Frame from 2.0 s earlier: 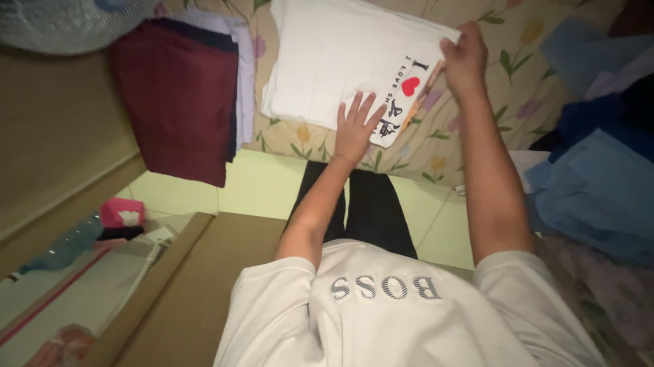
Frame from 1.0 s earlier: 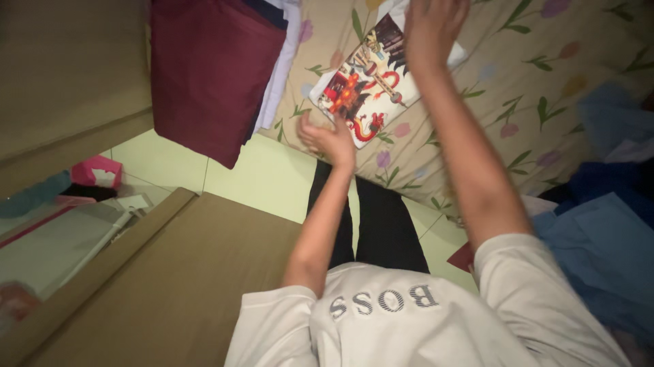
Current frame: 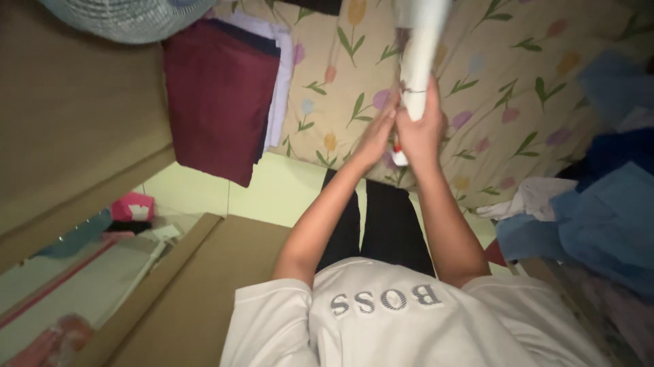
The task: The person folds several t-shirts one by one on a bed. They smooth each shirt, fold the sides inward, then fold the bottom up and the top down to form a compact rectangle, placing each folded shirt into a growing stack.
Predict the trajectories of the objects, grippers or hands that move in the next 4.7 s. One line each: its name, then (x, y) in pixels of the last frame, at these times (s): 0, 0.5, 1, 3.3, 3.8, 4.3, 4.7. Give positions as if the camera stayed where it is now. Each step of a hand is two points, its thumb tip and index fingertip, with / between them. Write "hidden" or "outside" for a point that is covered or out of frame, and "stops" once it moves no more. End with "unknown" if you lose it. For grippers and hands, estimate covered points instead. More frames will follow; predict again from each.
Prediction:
white printed t-shirt: (417, 66) (387, 80) (406, 78) outside stops
light blue t-shirt: (611, 219) (611, 219) (611, 219) (611, 219) outside outside outside
left hand: (390, 114)/(391, 93) (370, 107)/(365, 101) (374, 46)/(363, 38) (421, 65)/(433, 33) (403, 120)/(431, 98) (413, 126)/(421, 111) (518, 314)/(577, 305)
right hand: (399, 110)/(418, 74) (399, 128)/(426, 105) (403, 134)/(419, 125) (456, 39)/(465, 8) (647, 182)/outside outside (544, 330)/(536, 313)

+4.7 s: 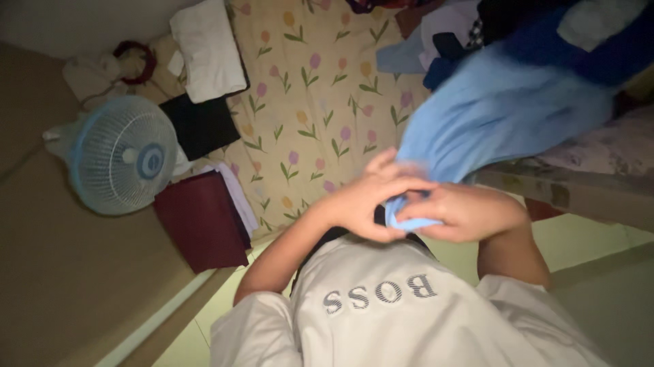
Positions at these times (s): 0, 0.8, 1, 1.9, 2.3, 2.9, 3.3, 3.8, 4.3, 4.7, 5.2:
light blue t-shirt: (490, 122) (319, 112) (298, 108) (325, 144) (333, 130) (319, 117) (282, 105) (328, 142) (334, 145) (335, 140) (345, 139)
left hand: (393, 230)/(413, 192) (158, 119)/(147, 98) (174, 168)/(165, 152) (223, 140)/(192, 127) (300, 211)/(286, 214) (242, 182)/(246, 179) (139, 182)/(137, 165) (271, 251)/(263, 249) (246, 224)/(253, 219) (274, 208)/(250, 204) (265, 221)/(262, 221)
right hand: (429, 230)/(407, 221) (454, 43)/(472, 33) (468, 58)/(463, 49) unknown

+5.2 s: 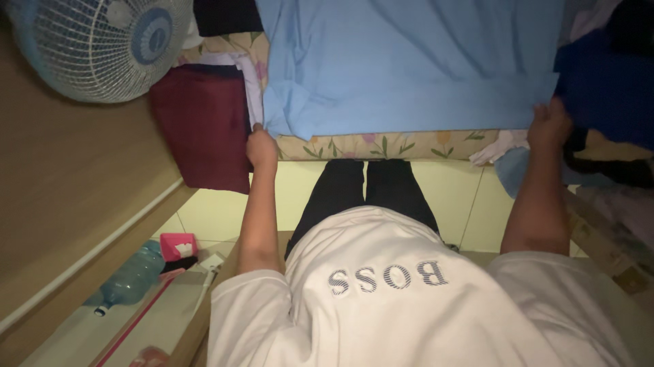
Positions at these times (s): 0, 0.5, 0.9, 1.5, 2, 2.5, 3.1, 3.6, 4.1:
light blue t-shirt: (409, 66) (406, 64) (406, 61) (401, 69) (393, 69) (393, 63) (388, 65) (387, 66) (393, 50)
left hand: (264, 129)/(259, 126) (302, 102)/(304, 92) (283, 110)/(266, 85) (257, 126)/(253, 123) (257, 116)/(249, 102) (247, 63)/(242, 56) (259, 103)/(276, 100) (264, 85)/(259, 86) (265, 44)/(235, 25)
right hand: (539, 104)/(543, 101) (505, 83)/(506, 75) (519, 85)/(540, 64) (535, 109)/(543, 100) (444, 98)/(459, 87) (296, 135)/(296, 113) (309, 93)/(300, 86) (320, 115)/(301, 105) (345, 94)/(327, 78)

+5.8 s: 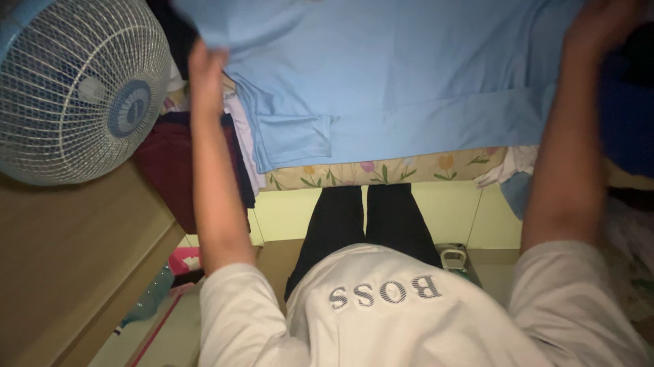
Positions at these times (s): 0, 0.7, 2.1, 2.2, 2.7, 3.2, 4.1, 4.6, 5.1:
light blue t-shirt: (393, 82) (403, 112) (392, 113) (398, 113) (406, 109) (411, 104) (323, 132) (309, 135) (342, 164)
left hand: (224, 50)/(223, 36) (242, 103)/(240, 88) (251, 116)/(232, 100) (249, 111)/(232, 96) (322, 124)/(315, 96) (399, 143)/(406, 112) (264, 154)/(259, 146) (359, 189)/(359, 168) (336, 202)/(335, 190)
right hand: outside (569, 65)/(566, 50) (297, 104)/(303, 95) (302, 102)/(308, 89) (470, 87)/(487, 84) (529, 91)/(564, 86) (295, 170)/(292, 152) (361, 95)/(372, 80) (434, 157)/(423, 156)

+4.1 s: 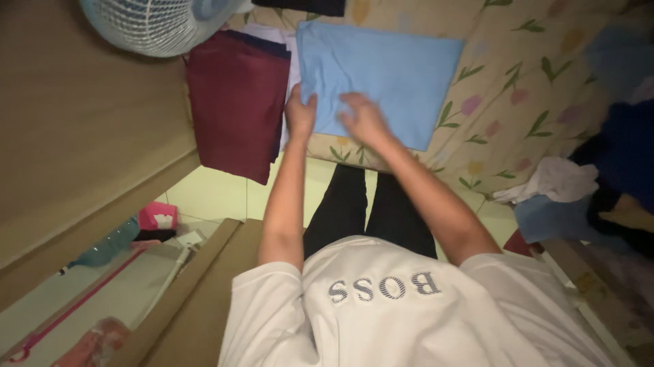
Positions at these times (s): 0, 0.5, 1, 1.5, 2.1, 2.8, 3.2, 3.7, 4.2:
light blue t-shirt: (378, 84) (359, 84) (397, 117) (509, 92) (427, 92) (439, 45) (430, 45) (437, 30) (429, 36)
left hand: (308, 90)/(303, 82) (393, 154)/(405, 131) (375, 156)/(376, 143) (395, 88)/(405, 80) (364, 142)/(371, 130) (393, 58)/(382, 27) (388, 62)/(363, 32) (366, 59)/(370, 56) (404, 103)/(411, 76)
right hand: (340, 113)/(342, 94) (431, 56)/(447, 44) (497, 130)/(486, 126) (613, 125)/(596, 125) (471, 149)/(470, 139) (467, 28)/(494, 5) (459, 46)/(497, 14) (415, 66)/(423, 44) (437, 73)/(462, 46)

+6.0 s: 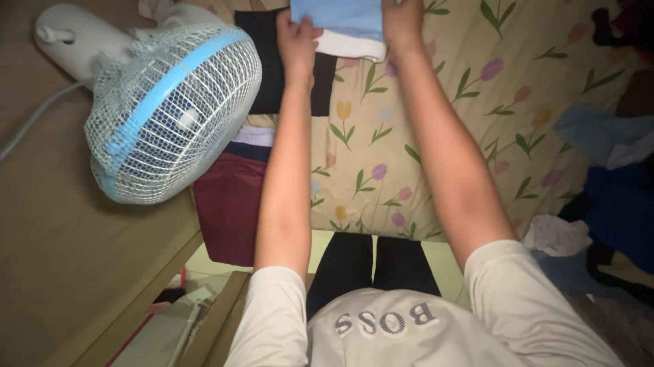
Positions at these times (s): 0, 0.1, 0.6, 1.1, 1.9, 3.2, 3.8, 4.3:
light blue t-shirt: (339, 15) (335, 13) outside stops
royal blue t-shirt: (621, 209) (621, 209) (621, 209) (621, 209) (561, 159) (406, 199) (360, 176) (398, 193)
left hand: (307, 15)/(296, 9) (305, 23)/(293, 18) (389, 193)/(400, 169) (411, 196)/(411, 178) (447, 176)/(453, 170) (444, 320)/(444, 289) (293, 310)/(271, 278) (262, 253)/(247, 230)
right hand: outside outside (402, 192)/(409, 168) (569, 205)/(579, 208) (558, 269)/(554, 264) (515, 346)/(521, 297) (506, 312)/(508, 292) (632, 299)/(645, 289)

